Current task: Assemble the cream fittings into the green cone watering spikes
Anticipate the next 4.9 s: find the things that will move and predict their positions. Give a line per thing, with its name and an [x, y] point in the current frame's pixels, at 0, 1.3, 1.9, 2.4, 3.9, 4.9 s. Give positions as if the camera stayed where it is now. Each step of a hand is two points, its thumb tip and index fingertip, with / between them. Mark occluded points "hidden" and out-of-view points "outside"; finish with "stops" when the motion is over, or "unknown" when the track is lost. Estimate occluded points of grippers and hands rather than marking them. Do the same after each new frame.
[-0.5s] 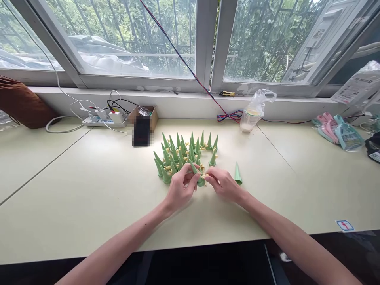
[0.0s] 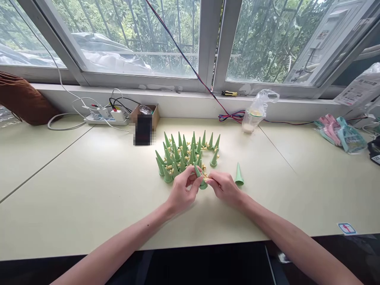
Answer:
cream valve fitting: [206, 179] [206, 184] [207, 187] [207, 189] [208, 191] [208, 192]
left hand: [203, 178]/[202, 176] [205, 176]/[206, 178] [205, 175]/[209, 174] [206, 175]/[210, 174] [205, 176]/[211, 175] [206, 176]/[210, 177]
right hand: [207, 179]/[215, 187] [206, 187]/[215, 196] [203, 187]/[214, 196] [201, 189]/[214, 196] [206, 189]/[214, 199] [206, 189]/[213, 201]

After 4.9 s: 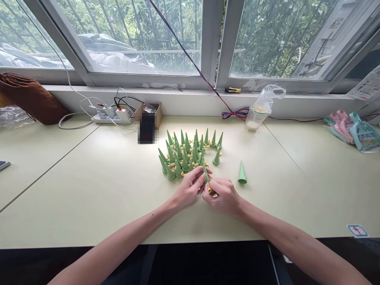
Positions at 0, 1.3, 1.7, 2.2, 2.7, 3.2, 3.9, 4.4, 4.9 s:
green cone watering spike: [206, 176] [204, 181] [192, 183] [192, 182] [191, 181] stops
cream valve fitting: [210, 190] [209, 181] [199, 181] stops
left hand: [209, 174]/[212, 175] [207, 181]/[208, 180] [192, 182]/[193, 183] [187, 179]/[188, 173] [186, 179]/[184, 181] [182, 178]/[183, 185] [193, 181]/[191, 176] [194, 181]/[189, 186] [195, 181]/[187, 188]
right hand: [209, 186]/[215, 199] [222, 158]/[227, 172] [214, 163]/[215, 168] [209, 169]/[211, 173] [208, 172]/[207, 173] [209, 170]/[209, 173] [211, 168]/[208, 168] [209, 169]/[210, 171] [210, 165]/[210, 171]

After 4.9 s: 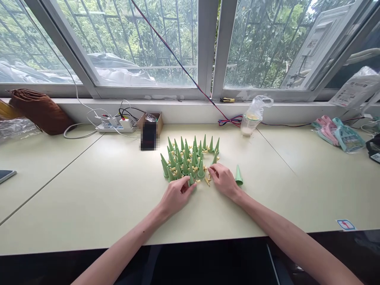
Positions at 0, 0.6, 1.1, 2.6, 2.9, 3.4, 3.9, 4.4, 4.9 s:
green cone watering spike without fitting: [239, 176] [239, 176] [228, 168] [219, 166] [223, 172] stops
left hand: [195, 184]/[188, 191] [195, 185]/[190, 191] [195, 186]/[188, 192] [195, 187]/[188, 193] [195, 187]/[187, 194] [194, 184]/[189, 191] [192, 182]/[192, 183] stops
right hand: [209, 169]/[209, 174] [235, 165]/[238, 167] [229, 170]/[228, 166] [223, 179]/[210, 179] [222, 178]/[213, 183] [213, 175]/[206, 178] [206, 177]/[200, 178] [203, 181]/[199, 180] [202, 182]/[198, 182]

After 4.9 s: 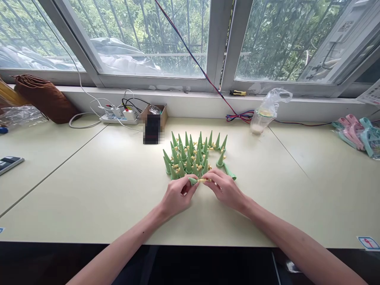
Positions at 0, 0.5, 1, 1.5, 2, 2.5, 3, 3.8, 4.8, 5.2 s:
left hand: [197, 184]/[198, 182] [197, 185]/[199, 182] [198, 186]/[199, 184] [197, 186]/[199, 184] [198, 186]/[199, 185] [198, 186]/[200, 185] [198, 186]/[200, 185] [199, 185]/[191, 193] [199, 185]/[198, 187] [199, 185]/[199, 185]

